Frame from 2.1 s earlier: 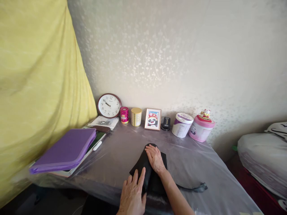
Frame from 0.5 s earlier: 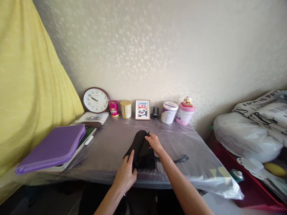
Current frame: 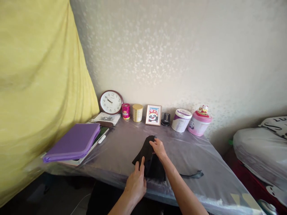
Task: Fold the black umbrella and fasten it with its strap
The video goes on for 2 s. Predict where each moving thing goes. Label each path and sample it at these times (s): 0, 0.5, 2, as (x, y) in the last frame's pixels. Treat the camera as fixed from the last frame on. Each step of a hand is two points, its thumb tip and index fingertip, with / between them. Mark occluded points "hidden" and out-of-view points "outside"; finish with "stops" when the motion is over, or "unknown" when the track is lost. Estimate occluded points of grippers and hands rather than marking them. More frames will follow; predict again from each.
right hand: (150, 142)/(150, 139) (147, 143)/(148, 140) (148, 151)/(145, 147)

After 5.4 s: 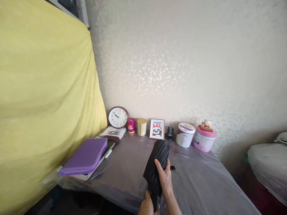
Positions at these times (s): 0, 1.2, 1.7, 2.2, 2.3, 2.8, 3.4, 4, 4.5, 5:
black folding umbrella: (157, 168) (161, 176) (162, 177) (160, 178) (159, 179) (160, 179) (160, 180) (158, 179) (156, 174) (155, 174)
left hand: (157, 208)/(150, 191) outside/(165, 201) outside/(155, 188) outside/(162, 192) outside/(158, 189) (165, 214)/(157, 186) (159, 214)/(153, 183) (153, 209)/(147, 178) (150, 194)/(150, 171) (149, 195)/(151, 175)
right hand: (157, 160)/(163, 155) (164, 162)/(159, 163) (163, 164)/(161, 164) (161, 165)/(159, 165) (160, 165)/(159, 165) (161, 165)/(159, 167) (160, 166)/(159, 167) (156, 167)/(158, 167) (156, 171)/(164, 165) (156, 174)/(154, 173)

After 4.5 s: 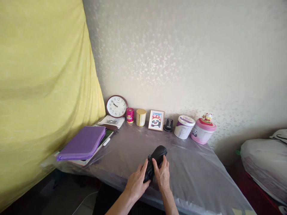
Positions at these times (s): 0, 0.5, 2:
left hand: (147, 181)/(147, 160) (145, 181)/(149, 163) (136, 187)/(145, 166)
right hand: (154, 160)/(161, 155) (154, 163)/(152, 162) (151, 161)/(145, 158)

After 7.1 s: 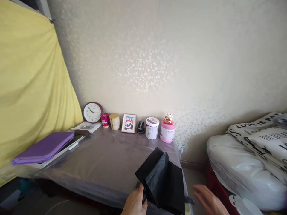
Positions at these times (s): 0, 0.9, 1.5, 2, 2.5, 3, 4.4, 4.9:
left hand: (146, 202)/(145, 183) (144, 206)/(145, 179) (141, 207)/(144, 182) (141, 203)/(151, 177) (143, 205)/(149, 178) (143, 204)/(148, 176) (145, 198)/(147, 177) (147, 198)/(146, 183)
right hand: (195, 195)/(190, 190) (159, 163)/(154, 156) (152, 157)/(152, 159) (152, 156)/(151, 159) (149, 171)/(146, 172) (159, 154)/(157, 157) (158, 160)/(158, 161) (153, 161)/(153, 162)

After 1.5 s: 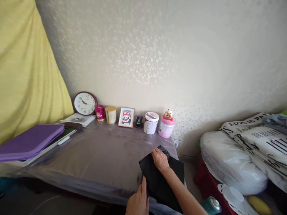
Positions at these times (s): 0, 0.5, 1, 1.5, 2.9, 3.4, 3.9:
black folding umbrella: (159, 176) (159, 173) (160, 172) (160, 173) (160, 173) (159, 173) (159, 169)
left hand: (143, 201)/(145, 177) (143, 198)/(152, 172) (144, 199)/(150, 173) (145, 199)/(148, 171) (146, 193)/(148, 172) (148, 193)/(146, 178) (148, 192)/(155, 175)
right hand: (153, 152)/(152, 154) (152, 152)/(151, 154) (151, 167)/(148, 168) (159, 150)/(157, 152) (160, 156)/(159, 157) (154, 156)/(153, 157) (153, 168)/(148, 167)

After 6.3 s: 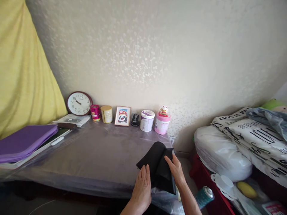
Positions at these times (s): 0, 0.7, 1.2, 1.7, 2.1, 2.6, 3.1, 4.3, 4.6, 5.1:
left hand: (142, 192)/(148, 167) (145, 187)/(147, 170) (153, 179)/(156, 171) (148, 183)/(152, 166) (147, 185)/(151, 165) (148, 184)/(150, 165) (146, 187)/(149, 164) (146, 188)/(147, 163) (146, 189)/(147, 164) (145, 186)/(145, 168)

